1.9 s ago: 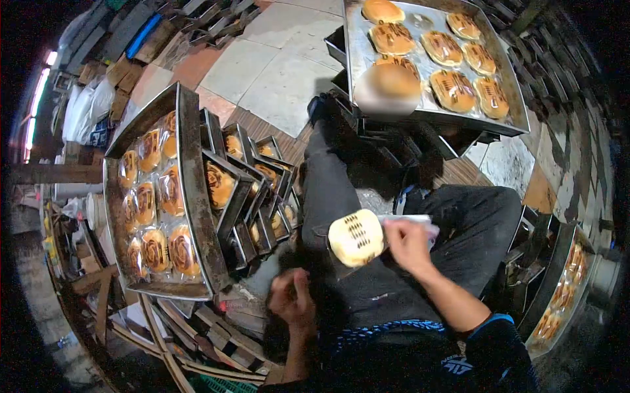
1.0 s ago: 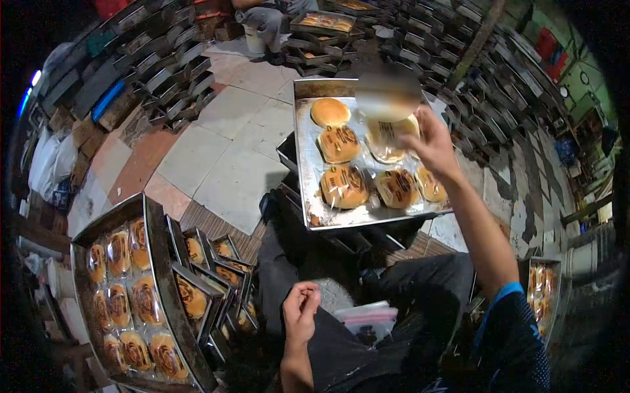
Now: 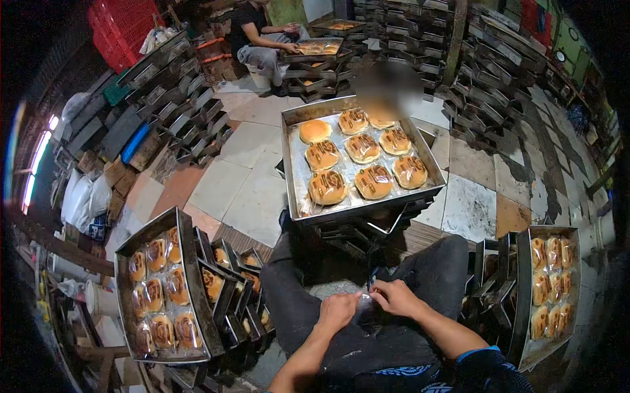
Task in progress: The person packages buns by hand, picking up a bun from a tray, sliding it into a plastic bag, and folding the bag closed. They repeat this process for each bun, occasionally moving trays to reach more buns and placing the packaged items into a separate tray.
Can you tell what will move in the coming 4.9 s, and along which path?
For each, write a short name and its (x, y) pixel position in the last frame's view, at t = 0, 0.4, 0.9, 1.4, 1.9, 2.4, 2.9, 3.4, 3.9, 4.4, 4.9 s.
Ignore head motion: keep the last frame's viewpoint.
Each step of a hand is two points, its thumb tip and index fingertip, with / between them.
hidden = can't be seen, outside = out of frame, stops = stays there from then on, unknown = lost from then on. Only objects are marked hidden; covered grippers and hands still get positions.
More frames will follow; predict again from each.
round golden bun: (315, 131) (315, 131) (317, 132) (333, 128) (353, 280) (311, 291) (301, 269) (282, 269) (297, 274) (306, 303) (289, 274)
clear printed plastic bag: (364, 298) (347, 259) (307, 271) (302, 252) (310, 278) (276, 260) (302, 265) (285, 272) (304, 277) (312, 310) (295, 276)
left hand: (359, 298)/(353, 294) (313, 258)/(316, 256) (262, 250)/(269, 251) (263, 247)/(269, 247) (277, 278)/(282, 276) (258, 292)/(284, 250) (280, 284)/(295, 259) (261, 273)/(289, 253) (275, 278)/(300, 266) (276, 314)/(275, 312) (262, 273)/(264, 276)
right hand: (374, 299)/(373, 294) (375, 241)/(372, 236) (300, 116)/(317, 118) (347, 118)/(339, 121) (375, 273)/(361, 275) (346, 326)/(324, 312) (332, 324)/(319, 304) (369, 378)/(357, 377) (343, 287)/(345, 277) (330, 286)/(327, 281) (289, 251)/(293, 253)

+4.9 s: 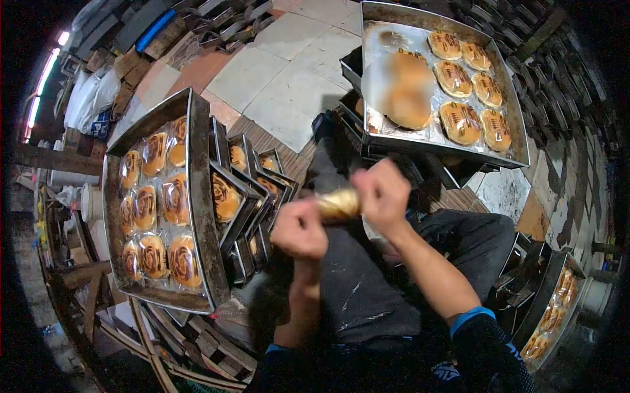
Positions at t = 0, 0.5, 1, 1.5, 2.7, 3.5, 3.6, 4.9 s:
round golden bun: (445, 45) (445, 45) (445, 45) (445, 44) (112, 176) stops
clear printed plastic bag: (445, 45) (445, 45) (445, 45) (445, 44) (112, 176) stops
round golden bun: (337, 204) (330, 251) (409, 60) (406, 32) (103, 216) stops
clear printed plastic bag: (337, 204) (330, 251) (409, 60) (406, 32) (103, 216) stops
metal baking tray of buns: (443, 84) (443, 84) (443, 84) (446, 82) (136, 220) stops
round golden bun: hidden hidden hidden hidden (488, 108) (488, 108) (488, 108) (438, 207)
clear printed plastic bag: hidden hidden hidden hidden hidden (439, 239) (444, 231) (385, 197)
left hand: (306, 201)/(307, 204) (299, 267)/(299, 272) (299, 196)/(302, 201) (378, 133)/(381, 124) (202, 367)/(185, 371) (406, 241)/(406, 236) (403, 226)/(407, 225) (350, 179)/(350, 177)
right hand: (355, 179)/(360, 183) (374, 249)/(374, 236) (449, 40)/(439, 53) (533, 157)/(519, 155) (323, 219)/(320, 208) (486, 234)/(488, 230) (488, 230)/(486, 227) (468, 219)/(456, 193)

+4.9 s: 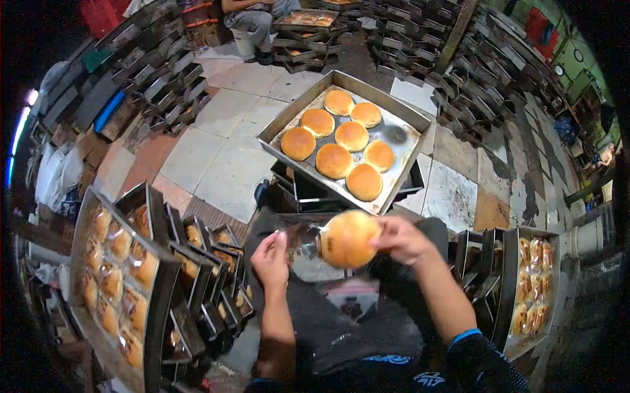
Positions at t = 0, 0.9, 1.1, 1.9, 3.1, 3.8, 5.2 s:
round golden bun: (349, 240) (271, 363) (273, 369) (307, 265) (282, 255) (273, 269) (295, 303)
clear printed plastic bag: (310, 244) (202, 312) (211, 326) (305, 266) (282, 258) (278, 272) (296, 304)
left hand: (277, 236)/(278, 235) (214, 385)/(228, 318) outside/(225, 332) (274, 271)/(292, 246) (259, 259)/(279, 237) (245, 278)/(276, 255) (270, 323)/(267, 327)
right hand: (377, 241)/(364, 223) (332, 386)/(306, 385) (334, 388)/(309, 389) (335, 339)/(327, 332) (350, 368)/(350, 364) (348, 314)/(348, 305) (323, 285)/(327, 295)

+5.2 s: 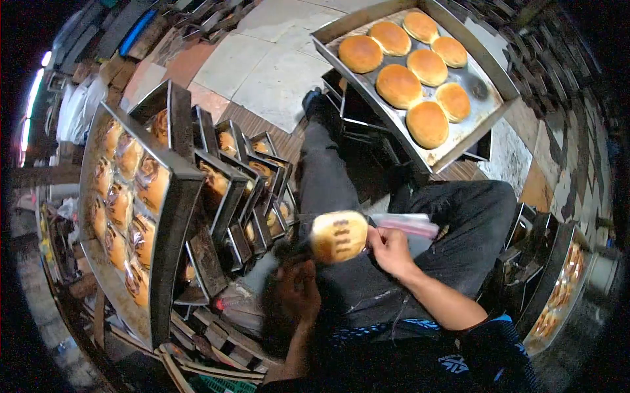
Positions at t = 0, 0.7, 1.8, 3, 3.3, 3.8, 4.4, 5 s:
round golden bun: (339, 237) (469, 100) (479, 81) stops
clear printed plastic bag: (339, 237) (469, 100) (479, 81) stops
round golden bun: (452, 102) (452, 102) (455, 101) (399, 214) (341, 183) (345, 183) (320, 221) (319, 180)
clear printed plastic bag: hidden hidden (352, 160) (365, 178) (322, 176) (324, 175) (302, 219) (312, 180)
left hand: (306, 260)/(302, 263) (399, 218)/(392, 202) (324, 167)/(325, 167) (385, 228)/(404, 166) (330, 213)/(378, 165) (346, 198)/(373, 175) (286, 237)/(283, 228) (279, 196)/(284, 192)
right hand: (378, 222)/(380, 234) (502, 103)/(498, 105) (461, 92)/(462, 97) (414, 277)/(423, 253) (405, 308)/(401, 301) (436, 321)/(436, 311) (420, 232)/(422, 221) (370, 158)/(376, 172)

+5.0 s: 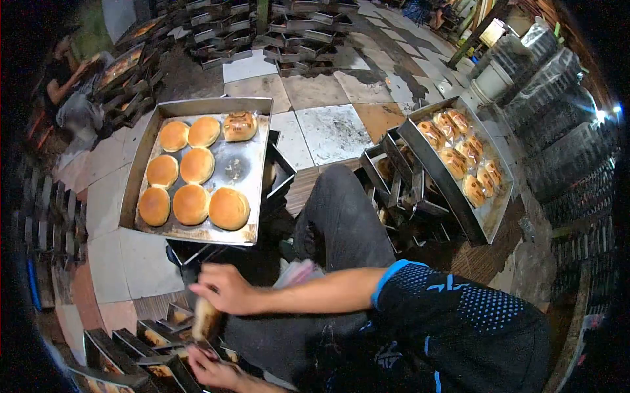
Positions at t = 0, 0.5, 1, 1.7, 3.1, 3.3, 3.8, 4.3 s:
round golden bun: (205, 318) (232, 356) (451, 212) (480, 153) (478, 147) stops
clear printed plastic bag: (205, 320) (232, 356) (451, 212) (480, 153) (478, 147) stops
bun in printed wrapper: (475, 144) (475, 144) (475, 144) (483, 147) (238, 161) stops
clear printed plastic bag: hidden hidden hidden hidden (297, 283) (267, 274) (212, 304) (214, 293)
left hand: (192, 352)/(194, 346) (228, 378)/(225, 375) (214, 313)/(204, 296) (222, 295)/(224, 301) (282, 284)/(276, 283) (241, 288)/(243, 284) (187, 320)/(187, 314) (190, 310)/(192, 305)
right hand: (198, 291)/(212, 291) (245, 347)/(239, 343) (464, 221)/(462, 195) (488, 149)/(486, 148) (298, 262)/(290, 260) (280, 243)/(274, 238) (205, 194)/(216, 191) (226, 183)/(235, 186)

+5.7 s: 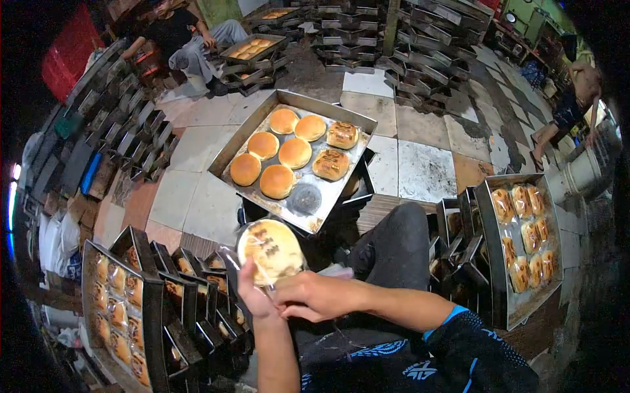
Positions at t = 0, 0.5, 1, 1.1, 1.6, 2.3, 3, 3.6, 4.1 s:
round golden bun: (271, 252) (291, 289) (248, 279) (249, 280) (276, 304) (300, 230) (314, 198) stops
clear printed plastic bag: (266, 254) (290, 283) (254, 284) (257, 288) (277, 304) (300, 232) (314, 198) stops
clear printed plastic bag: hidden hidden hidden hidden hidden hidden (324, 272) (239, 264) (252, 252)
left hand: (233, 262)/(250, 238) (253, 293)/(255, 273) (225, 297)/(222, 294) (230, 296)/(226, 294) (252, 331)/(251, 333) (231, 284)/(234, 283) (317, 279)/(311, 270) (218, 266)/(221, 265) (222, 262)/(225, 260)
right hand: (288, 321)/(288, 313) (285, 277)/(285, 267) (257, 267)/(258, 264) (256, 266)/(257, 264) (290, 285)/(300, 294) (291, 219)/(296, 206) (334, 250)/(335, 245) (250, 171)/(258, 165) (269, 179)/(273, 173)

